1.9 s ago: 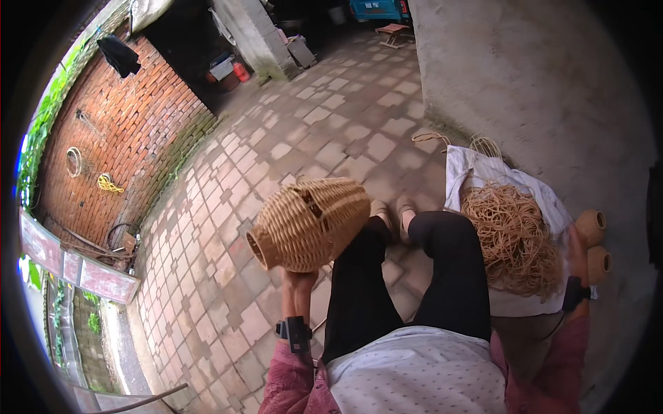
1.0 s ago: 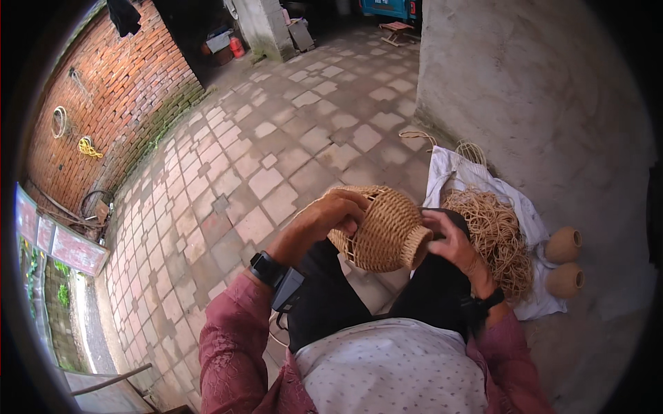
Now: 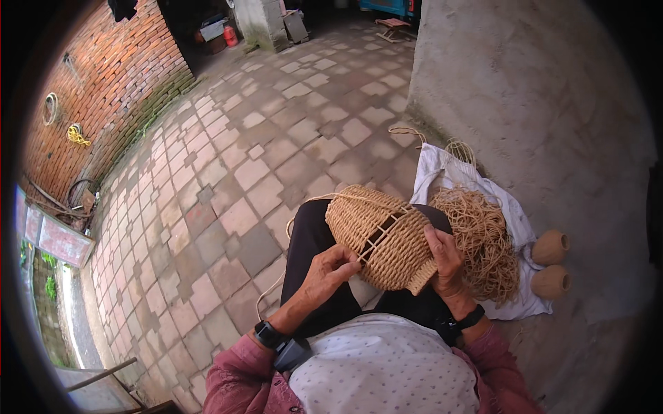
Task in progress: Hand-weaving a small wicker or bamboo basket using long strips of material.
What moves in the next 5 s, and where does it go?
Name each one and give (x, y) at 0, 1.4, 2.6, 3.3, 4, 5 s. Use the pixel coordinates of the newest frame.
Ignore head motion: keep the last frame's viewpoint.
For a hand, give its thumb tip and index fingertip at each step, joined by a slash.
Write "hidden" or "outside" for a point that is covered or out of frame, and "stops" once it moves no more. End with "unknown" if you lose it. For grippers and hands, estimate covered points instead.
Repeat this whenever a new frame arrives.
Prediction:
partly woven vase-shaped basket: (382, 237) (383, 241) (382, 239) (373, 243) stops
long tan weaving strand: (347, 260) (314, 248) (332, 200) (320, 241) (350, 230) (413, 226)
left hand: (357, 263)/(356, 266) (317, 222)/(316, 207) (342, 222)/(342, 226) (322, 233)/(323, 227) (352, 229)/(347, 231) (359, 227)/(359, 224)
right hand: (422, 253)/(428, 226) (421, 252)/(425, 220) (418, 253)/(418, 224) (401, 283)/(392, 249) (405, 283)/(401, 246) (477, 196)/(467, 185)

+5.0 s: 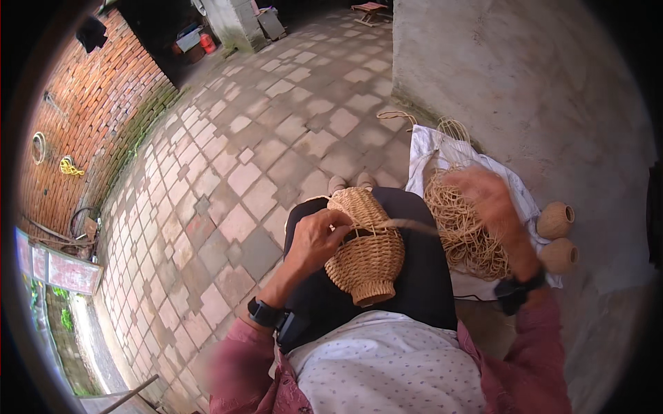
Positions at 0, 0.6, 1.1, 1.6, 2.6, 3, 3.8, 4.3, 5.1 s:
long tan weaving strand: (402, 224) (391, 232) (374, 242) (368, 250) (367, 256) (344, 243) (297, 253) (299, 263) (324, 255)
left hand: (347, 229)/(348, 225) (351, 229)/(352, 224) (362, 230)/(361, 226) (353, 240)/(352, 237) (325, 235)/(328, 238) (339, 252)/(339, 246) (246, 270)/(241, 272) (251, 284)/(247, 272) (322, 256)/(321, 254)
right hand: (467, 185)/(455, 174) (388, 224)/(383, 230) (376, 230)/(376, 227) (367, 232)/(371, 235) (345, 228)/(342, 226) (350, 244)/(350, 241) (420, 200)/(421, 185) (397, 229)/(387, 228) (400, 238)/(402, 226)

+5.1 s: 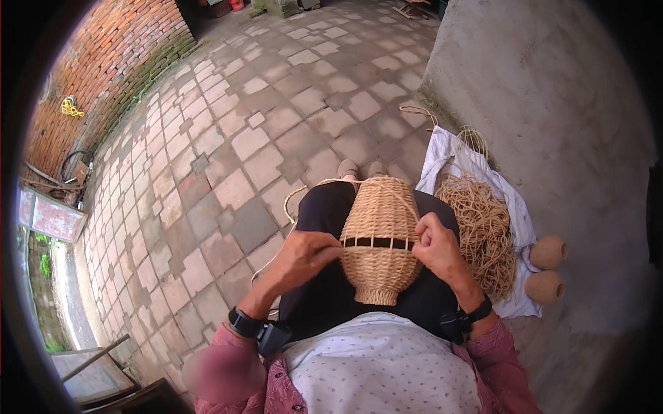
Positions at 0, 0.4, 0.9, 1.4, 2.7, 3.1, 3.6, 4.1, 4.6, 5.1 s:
partly woven vase-shaped basket: (380, 239) (385, 239) (388, 240) (387, 249) (388, 246) (389, 246) (388, 247) (389, 249) (381, 250) (389, 253)
long tan weaving strand: (338, 248) (305, 245) (320, 239) (319, 242) (338, 248) (342, 256) (343, 251) (371, 266) (273, 251) (320, 248)
left hand: (336, 249)/(334, 246) (292, 245)/(286, 239) (338, 248)/(344, 249) (351, 263)/(342, 263) (335, 247)/(335, 251) (340, 246)/(339, 247) (345, 245)/(343, 248) (356, 256)/(342, 260) (213, 242)/(219, 248) (308, 246)/(325, 253)
right hand: (416, 242)/(421, 230) (405, 167)/(405, 168) (412, 171)/(412, 181) (418, 185)/(417, 189) (416, 178)/(414, 183) (417, 181)/(417, 182) (415, 182)/(414, 183) (397, 173)/(403, 177) (395, 177)/(399, 179) (397, 163)/(407, 170)

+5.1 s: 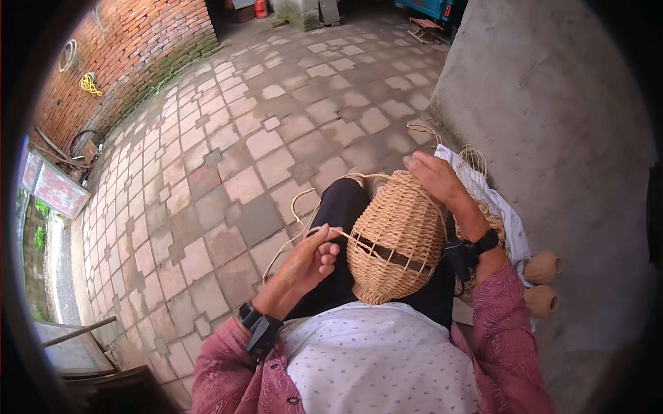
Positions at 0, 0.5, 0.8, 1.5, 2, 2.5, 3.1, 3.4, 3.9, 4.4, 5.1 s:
long tan weaving strand: (334, 231) (326, 234) (348, 210) (333, 256) (304, 242) (332, 233) (348, 246) (321, 242) (340, 270) (346, 231) (312, 237)
left hand: (323, 228)/(337, 236) (320, 224)/(327, 225) (356, 237)/(354, 243) (368, 247)/(361, 250) (268, 226)/(267, 232) (318, 227)/(320, 226) (357, 242)/(352, 243) (354, 239)/(357, 243) (368, 240)/(365, 248) (326, 222)/(327, 222) (271, 221)/(269, 221)
right hand: (409, 158)/(416, 168) (415, 172)/(424, 178) (414, 173)/(424, 179) (410, 170)/(415, 174) (412, 173)/(417, 177) (419, 177)/(424, 180) (418, 179)/(423, 183) (415, 183)/(420, 183) (415, 175)/(419, 176) (412, 177)/(417, 174) (417, 178)/(415, 172)

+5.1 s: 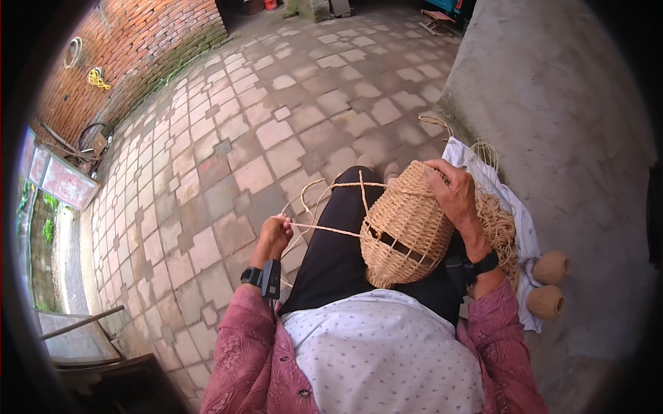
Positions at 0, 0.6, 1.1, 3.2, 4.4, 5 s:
long tan weaving strand: (321, 229) (361, 255) (362, 257) (417, 259) (342, 210) (339, 216)
left hand: (280, 212)/(278, 211) (377, 227)/(377, 228) (382, 230)/(377, 228) (385, 231)/(380, 236) (315, 195)/(316, 199) (313, 206)/(311, 205)
right hand: (429, 172)/(428, 165) (457, 183)/(453, 174) (454, 187)/(451, 175) (426, 164)/(429, 168) stops

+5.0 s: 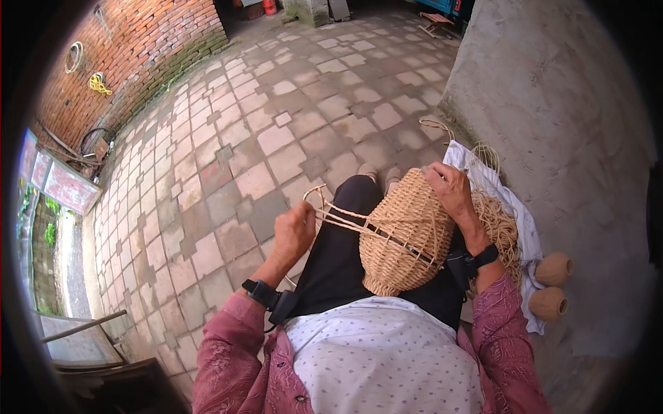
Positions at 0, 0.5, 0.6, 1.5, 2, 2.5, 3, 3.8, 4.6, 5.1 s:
long tan weaving strand: (337, 221) (336, 222) (346, 230) (374, 233) (363, 235) (373, 238) (368, 231) (341, 219) (362, 243) (359, 238)
left hand: (311, 212)/(309, 211) (313, 202)/(316, 206) (332, 215)/(335, 221) (373, 233)/(365, 234) (348, 229)/(347, 234) (362, 229)/(363, 232) (356, 216)/(358, 220) (289, 211)/(285, 206) (352, 228)/(350, 228) (356, 218)/(355, 211)
right hand: (425, 169)/(427, 173) (425, 171)/(428, 173) (428, 172)/(431, 175) (430, 169)/(433, 173) (427, 170)/(432, 174) (442, 178)/(445, 183) (444, 179)/(445, 183) (447, 179)/(449, 183) (455, 192)/(456, 195) (447, 188)/(448, 188)

